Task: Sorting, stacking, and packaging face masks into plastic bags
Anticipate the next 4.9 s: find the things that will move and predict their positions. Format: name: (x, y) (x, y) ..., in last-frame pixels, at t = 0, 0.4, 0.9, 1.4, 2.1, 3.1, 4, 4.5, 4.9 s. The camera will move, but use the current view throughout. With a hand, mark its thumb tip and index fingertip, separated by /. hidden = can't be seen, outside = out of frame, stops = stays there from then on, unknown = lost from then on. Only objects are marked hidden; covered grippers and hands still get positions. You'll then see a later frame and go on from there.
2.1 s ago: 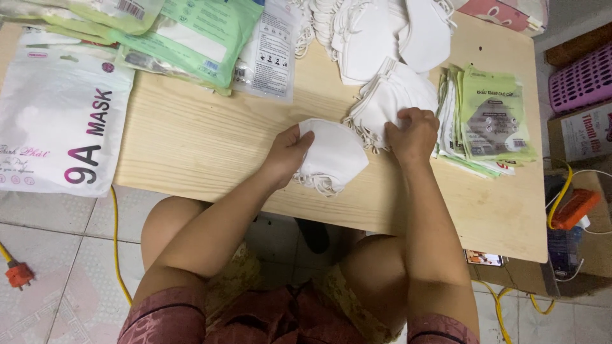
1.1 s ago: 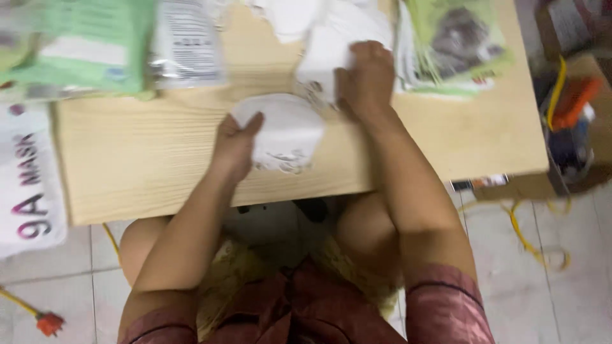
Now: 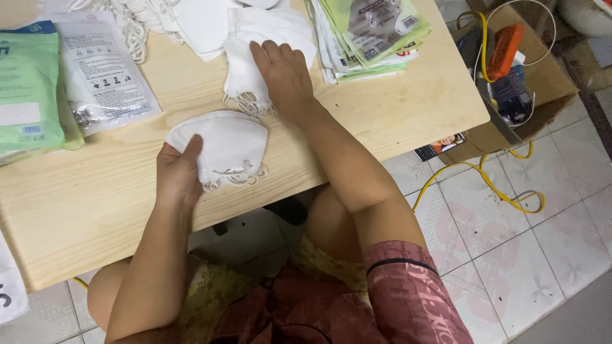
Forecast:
white folded face mask: (258, 62) (252, 56) (224, 142) hidden hidden hidden hidden hidden hidden
white folded face mask: hidden hidden hidden hidden (258, 57) (260, 64) (251, 70) (227, 148) hidden
white folded face mask: hidden hidden hidden hidden hidden hidden hidden (253, 55) (252, 68)
left hand: (198, 135)/(196, 128) (201, 136)/(197, 127) (187, 129)/(191, 125) (184, 130)/(192, 127) (196, 132)/(191, 127) (204, 143)/(143, 113) (204, 136)/(199, 126) stops
right hand: (285, 75)/(254, 43) (263, 50)/(261, 34) (229, 120)/(224, 106) (223, 108)/(220, 109) (217, 110)/(219, 97) (273, 80)/(278, 45) (279, 44)/(276, 38) (247, 100)/(235, 82) (275, 80)/(278, 47)

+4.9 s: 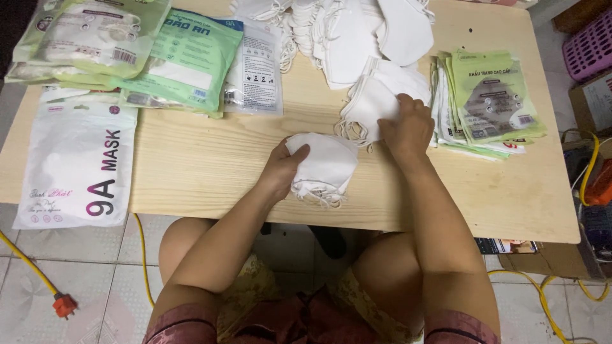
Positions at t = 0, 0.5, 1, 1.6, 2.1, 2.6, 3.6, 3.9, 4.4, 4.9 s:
stack of white face masks: (323, 167) (322, 170) (318, 169) (322, 167) (318, 173) (303, 147) (293, 162) (295, 171) (310, 146) (308, 143)
white folded face mask: (371, 107) (358, 116) (319, 165) hidden hidden hidden hidden hidden hidden hidden
white folded face mask: hidden hidden (377, 100) (368, 102) (347, 129) (302, 143) hidden hidden hidden hidden
left hand: (309, 146)/(308, 136) (303, 134)/(308, 135) (305, 139)/(307, 136) (307, 140)/(308, 137) (301, 134)/(306, 137) (274, 119)/(266, 106) (283, 141)/(264, 111) (294, 143)/(300, 135) (297, 119)/(302, 119) (285, 117)/(294, 126)
right hand: (384, 123)/(400, 98) (384, 104)/(385, 98) (328, 143)/(328, 135) (382, 118)/(395, 99) (367, 118)/(373, 103) (342, 133)/(342, 122) (360, 172)/(344, 111) (311, 156)/(301, 145) (316, 157)/(322, 117) (315, 154)/(317, 138)

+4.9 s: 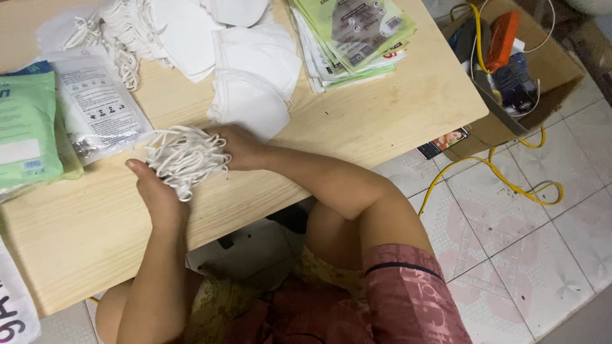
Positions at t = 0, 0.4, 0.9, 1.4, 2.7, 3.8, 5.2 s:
stack of white face masks: (187, 158) (184, 159) (181, 162) (202, 163) (187, 191) (196, 194) (194, 197)
left hand: (131, 150)/(164, 148) (110, 146)/(151, 130) (159, 161)/(156, 150) (171, 160)/(162, 141) (138, 150)/(175, 136) (156, 152)/(190, 144) (151, 145)/(191, 137)
right hand: (204, 164)/(197, 147) (207, 166)/(206, 153) (225, 129)/(190, 114) (208, 163)/(209, 140) (206, 164)/(190, 150) (193, 168)/(176, 163) (194, 174)/(184, 166)

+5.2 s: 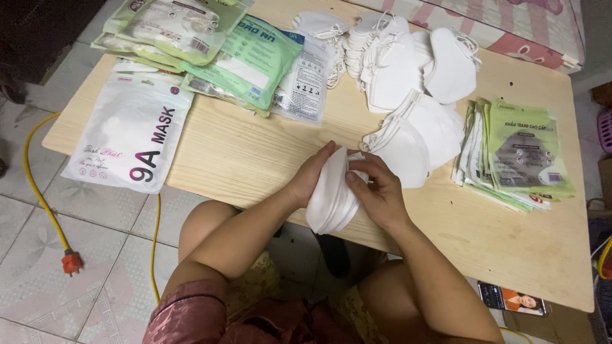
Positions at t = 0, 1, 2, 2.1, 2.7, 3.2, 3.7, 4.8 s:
stack of white face masks: (334, 189) (334, 187) (335, 187) (335, 187) (336, 188) (337, 187) (338, 187) (351, 146)
left hand: (343, 137)/(359, 149) (333, 138)/(352, 151) (333, 139)/(350, 154) (336, 136)/(350, 152) (336, 135)/(348, 153) (336, 135)/(348, 153) (340, 138)/(349, 152) (362, 164)/(350, 144)
right hand: (352, 176)/(348, 165) (346, 184)/(346, 165) (353, 176)/(348, 157) (354, 174)/(346, 161) (353, 173)/(353, 157) (356, 169)/(354, 154) (353, 170)/(358, 144) (368, 160)/(384, 144)

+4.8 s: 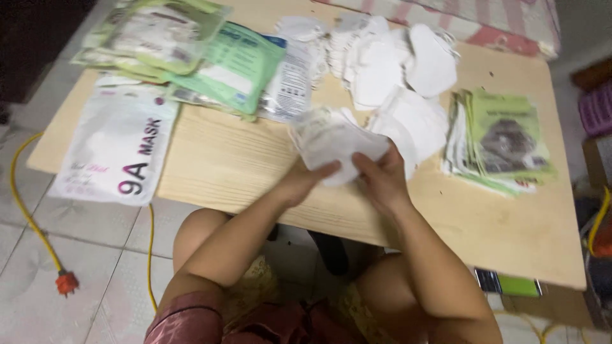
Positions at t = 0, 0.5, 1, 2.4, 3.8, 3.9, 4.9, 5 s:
stack of white face masks: (337, 145) (322, 144) (321, 140) (343, 166) (482, 164) (486, 166) (441, 166) (433, 157)
green plastic mask bag: hidden hidden hidden (408, 162) (480, 168) (479, 128) (294, 153) (290, 166)
green plastic mask bag: (512, 136) (512, 136) (515, 149) (413, 159) (502, 164) (521, 153) (482, 185) (482, 185)
left hand: (348, 163)/(336, 143) (318, 160)/(314, 157) (322, 154)/(316, 146) (340, 182)/(338, 167) (399, 119)/(401, 111) (422, 108)/(425, 102) (264, 99)/(258, 90) (268, 110)/(263, 105)
right hand: (355, 158)/(369, 141) (465, 169)/(484, 146) (479, 180)/(479, 169) (365, 184)/(353, 158) (484, 178)/(497, 164) (479, 191)/(497, 176) (447, 175)/(454, 163) (437, 172)/(441, 158)

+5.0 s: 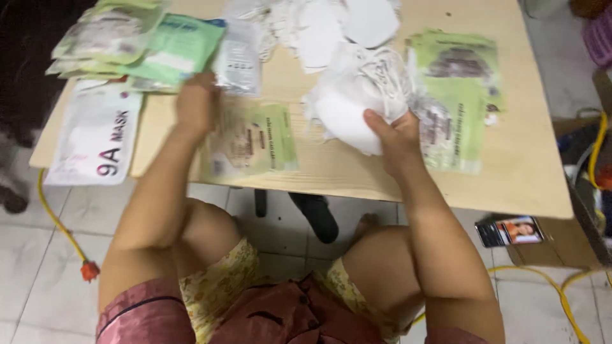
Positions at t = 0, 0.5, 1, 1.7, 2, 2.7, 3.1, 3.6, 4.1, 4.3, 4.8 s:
stack of white face masks: (361, 98) (317, 110) (295, 108) (284, 132) (282, 135) (281, 131) (265, 123) (270, 153) (258, 125) (260, 129) (275, 155)
green plastic mask bag: (251, 140) (250, 144) (236, 139) (233, 139) (234, 131) (241, 122) (268, 119) (283, 149) (265, 104) (269, 105) (278, 138)
left hand: (217, 87)/(213, 84) (287, 147)/(275, 131) (274, 156)/(270, 154) (256, 133)/(255, 131) (262, 131)/(260, 129) (273, 133)/(270, 103) (311, 155)/(316, 137) (257, 149)/(253, 129) (236, 116)/(233, 113) (205, 116)/(206, 107) (222, 118)/(225, 124)
right hand: (364, 111)/(372, 99) (318, 118)/(327, 98) (297, 114)/(302, 101) (294, 137)/(294, 125) (273, 142)/(277, 130) (281, 143)/(270, 129) (298, 129)/(295, 115) (314, 95)/(319, 84) (307, 97)/(312, 86) (298, 97)/(308, 84) (295, 106)/(307, 94)

